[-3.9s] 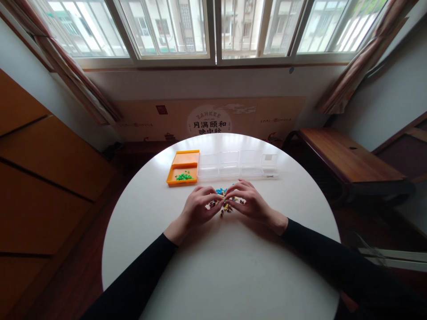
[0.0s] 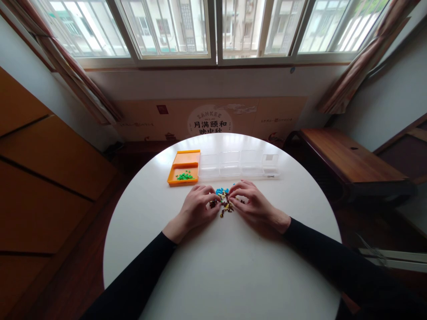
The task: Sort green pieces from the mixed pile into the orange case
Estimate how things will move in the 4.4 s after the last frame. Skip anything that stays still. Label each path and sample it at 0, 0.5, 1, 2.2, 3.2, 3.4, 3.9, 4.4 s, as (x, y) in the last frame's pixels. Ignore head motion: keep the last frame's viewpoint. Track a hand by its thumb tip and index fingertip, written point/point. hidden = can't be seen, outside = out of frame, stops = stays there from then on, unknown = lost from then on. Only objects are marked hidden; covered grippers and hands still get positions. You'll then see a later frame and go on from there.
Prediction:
small green piece: hidden hidden (225, 199) (225, 197) (223, 197) (223, 197) (183, 174) hidden
left hand: (218, 202)/(218, 204) (222, 202)/(221, 202) (223, 203)/(225, 200) (225, 200)/(225, 202) (224, 199)/(223, 197) (222, 198)/(221, 196) (183, 175)/(182, 174) (195, 181)/(195, 181)

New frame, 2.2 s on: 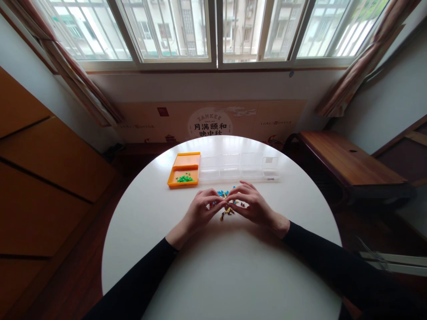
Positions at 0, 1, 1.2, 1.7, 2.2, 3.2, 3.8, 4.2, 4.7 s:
small green piece: (225, 201) (224, 200) (223, 200) (184, 177) hidden hidden hidden hidden hidden
left hand: (226, 203)/(226, 205) (225, 203)/(224, 200) (223, 201)/(222, 199) (184, 178)/(183, 177) (196, 184)/(196, 184) (228, 206)/(228, 205) (228, 205)/(230, 203) (226, 204)/(228, 203) (224, 201)/(223, 201)
right hand: (229, 205)/(227, 203) (232, 202)/(231, 203) (232, 202)/(231, 203) (235, 199)/(233, 201) (238, 202)/(234, 201) (231, 202)/(229, 204) stops

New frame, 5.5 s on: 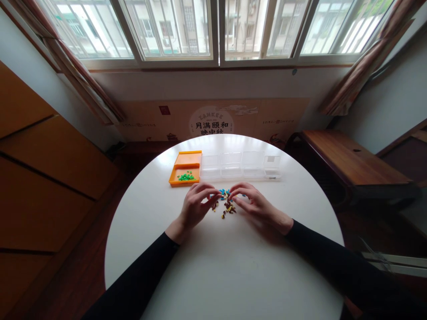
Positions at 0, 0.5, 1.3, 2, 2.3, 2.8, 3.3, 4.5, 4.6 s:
small green piece: (220, 194) (182, 173) hidden hidden hidden hidden hidden hidden hidden
small green piece: hidden hidden hidden hidden (219, 199) (219, 198) (224, 199) (228, 201) (228, 201)
left hand: (220, 196)/(219, 194) (181, 174)/(181, 175) (204, 186)/(204, 187) (215, 198)/(217, 198) (217, 199)/(218, 200) (217, 199)/(220, 201) (222, 202)/(224, 202) (228, 205)/(228, 202) (228, 205)/(227, 202)

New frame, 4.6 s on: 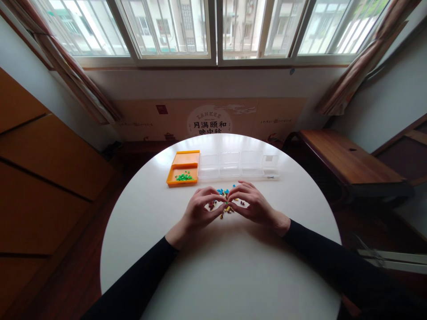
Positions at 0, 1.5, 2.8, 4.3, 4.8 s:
small green piece: (226, 202) (211, 188) (184, 177) hidden hidden
left hand: (226, 205)/(226, 202) (210, 190)/(210, 189) (183, 177)/(184, 177) (211, 200)/(212, 202) (211, 201)/(211, 203)

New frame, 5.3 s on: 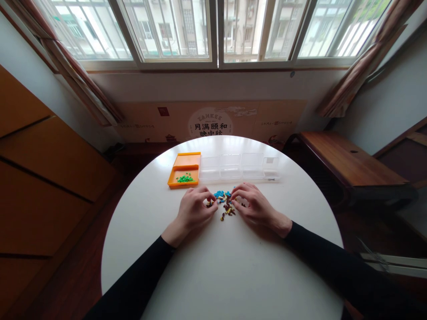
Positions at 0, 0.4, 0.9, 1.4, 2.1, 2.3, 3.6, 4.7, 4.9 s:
small green piece: hidden hidden hidden (226, 200) (228, 201) (229, 202) (228, 202) (202, 183) (184, 178)
left hand: (215, 202)/(214, 205) (212, 203)/(215, 205) (214, 202)/(214, 206) (225, 201)/(225, 203) (229, 203)/(229, 205) (230, 205)/(229, 204) (228, 205)/(229, 203) (202, 185)/(202, 186) (183, 179)/(184, 179)

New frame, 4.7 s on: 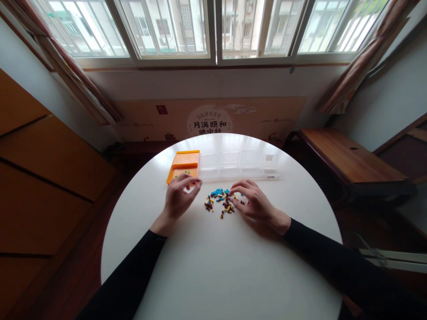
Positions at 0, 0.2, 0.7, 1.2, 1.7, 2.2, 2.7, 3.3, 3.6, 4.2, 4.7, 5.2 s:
small green piece: (201, 181) (183, 176) (181, 178) hidden hidden hidden hidden hidden hidden hidden hidden hidden
small green piece: hidden hidden hidden hidden hidden hidden (224, 193) (221, 195) (220, 193) (215, 191) (193, 177) (183, 175)
left hand: (200, 183)/(201, 184) (182, 177)/(182, 177) (180, 178)/(180, 180) (185, 181)/(186, 181) (204, 192)/(206, 193) (207, 193)/(209, 193) (223, 198)/(222, 195) (223, 198)/(224, 196) (219, 196)/(219, 195) (214, 191)/(213, 192) (192, 178)/(192, 179) (182, 176)/(182, 177)
right hand: (232, 199)/(229, 197) (231, 200)/(227, 196) (231, 201)/(228, 195) (230, 194)/(228, 195) (229, 193)/(227, 195) (225, 191)/(225, 194) (228, 193)/(226, 196) (225, 195)/(223, 198) (227, 193)/(224, 195) (230, 190)/(228, 191) (235, 189)/(234, 191) (238, 190)/(237, 191)

